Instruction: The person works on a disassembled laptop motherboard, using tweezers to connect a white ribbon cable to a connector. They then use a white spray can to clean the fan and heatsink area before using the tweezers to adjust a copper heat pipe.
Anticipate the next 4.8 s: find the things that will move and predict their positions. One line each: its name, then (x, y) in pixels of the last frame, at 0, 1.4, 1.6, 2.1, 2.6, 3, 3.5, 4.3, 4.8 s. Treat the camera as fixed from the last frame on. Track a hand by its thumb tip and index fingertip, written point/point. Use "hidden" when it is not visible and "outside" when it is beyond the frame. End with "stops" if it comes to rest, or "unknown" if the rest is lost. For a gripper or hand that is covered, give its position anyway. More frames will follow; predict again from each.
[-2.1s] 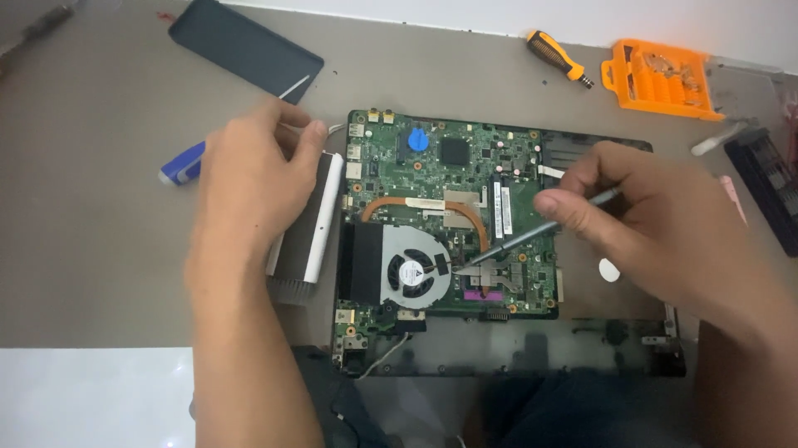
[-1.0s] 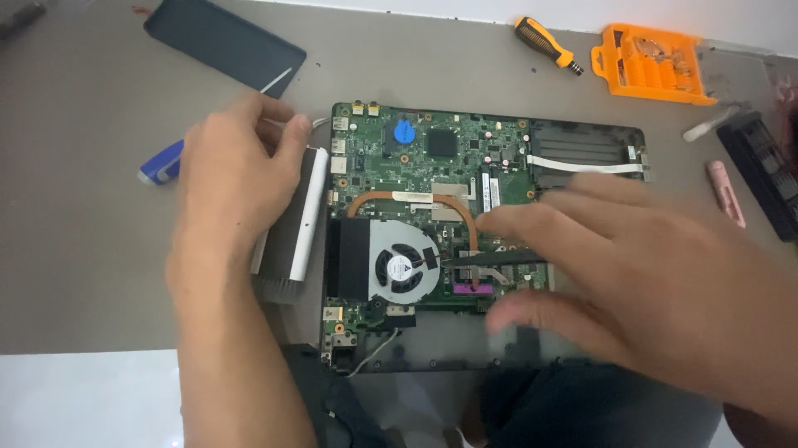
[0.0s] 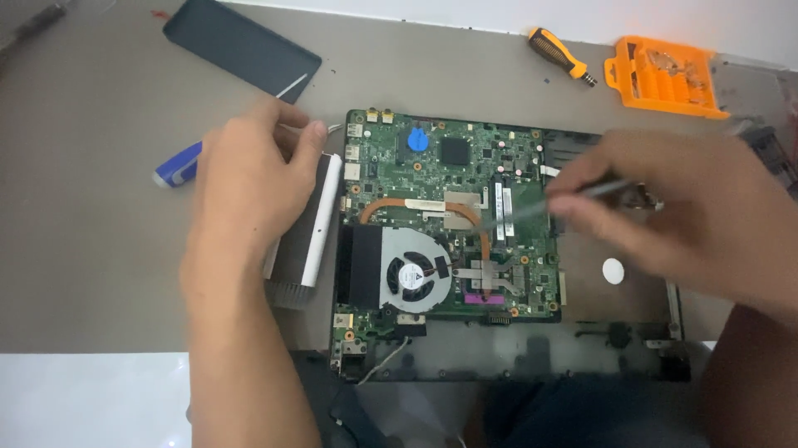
slim gray metal precision screwdriver: (549, 207) (572, 171) (569, 171) (569, 173) (567, 173) (545, 165) (539, 149) (534, 168) (540, 157)
right hand: (561, 211)/(557, 204) (598, 159)/(596, 161) (594, 158)/(592, 162) (594, 161)/(597, 163) (595, 159)/(596, 163) (549, 156)/(569, 149) (569, 159)/(513, 124) (552, 145)/(560, 123) (522, 197)/(553, 121)

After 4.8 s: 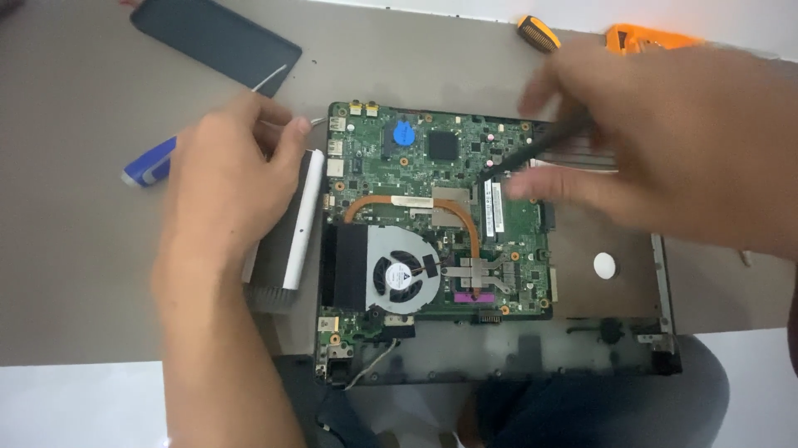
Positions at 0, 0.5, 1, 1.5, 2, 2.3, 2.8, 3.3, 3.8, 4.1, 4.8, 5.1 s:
slim gray metal precision screwdriver: (536, 147) (555, 127) (484, 174) (477, 173) (460, 182) (440, 192) (456, 187) (449, 177) (436, 189) (436, 182) (471, 174) (488, 171)
right hand: (518, 190)/(549, 109) (574, 128)/(549, 114) (511, 169)/(492, 161) (505, 169)/(486, 157) (454, 202)/(476, 164) (486, 178)/(409, 186) (448, 194)/(470, 122) (451, 174)/(412, 138) (445, 232)/(397, 179) (444, 215)/(389, 164) (468, 184)/(402, 216) (463, 210)/(459, 150)

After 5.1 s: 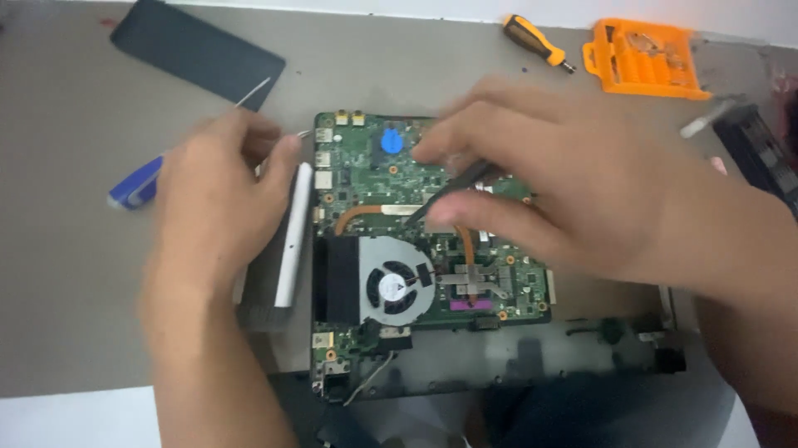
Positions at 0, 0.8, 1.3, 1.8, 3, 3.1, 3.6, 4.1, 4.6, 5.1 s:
slim gray metal precision screwdriver: (464, 180) (438, 197) (413, 216) (484, 194) (435, 234) (434, 236) (428, 237) (425, 241) (445, 217) (448, 225)
left hand: (289, 142)/(279, 143) (275, 117)/(271, 115) (272, 126)/(273, 134) (276, 126)/(274, 130) (280, 135)/(280, 140) stops
right hand: (439, 222)/(435, 160) (440, 225)/(400, 193) (431, 209)/(398, 178) (517, 192)/(484, 193) (419, 199)/(529, 212) (420, 199)/(496, 205) (440, 212)/(424, 190) (492, 203)/(435, 235) (534, 191)/(405, 183) (435, 222)/(447, 161)

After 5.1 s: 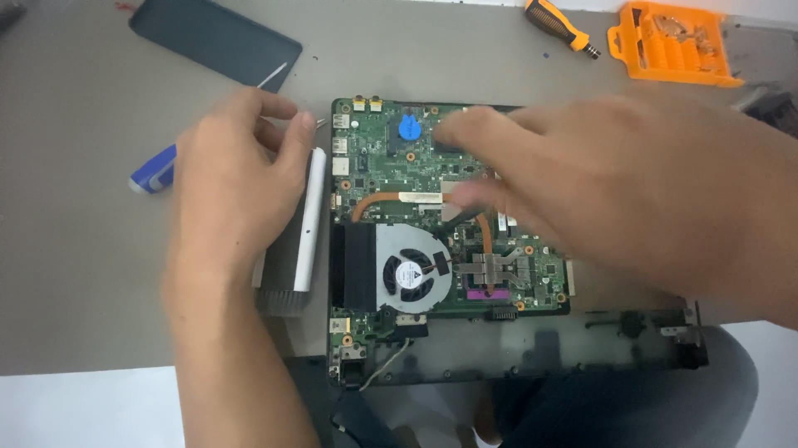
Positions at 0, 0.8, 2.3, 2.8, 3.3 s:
slim gray metal precision screwdriver: (474, 210) (460, 217) (492, 204) (705, 141) outside
left hand: (300, 118)/(296, 124) (299, 120)/(298, 129) (303, 120)/(299, 127) (311, 127)/(301, 127) (300, 136)/(296, 133)
right hand: (461, 207)/(473, 145) (517, 192)/(404, 187) (526, 216)/(455, 193) (743, 127)/(737, 102) outside

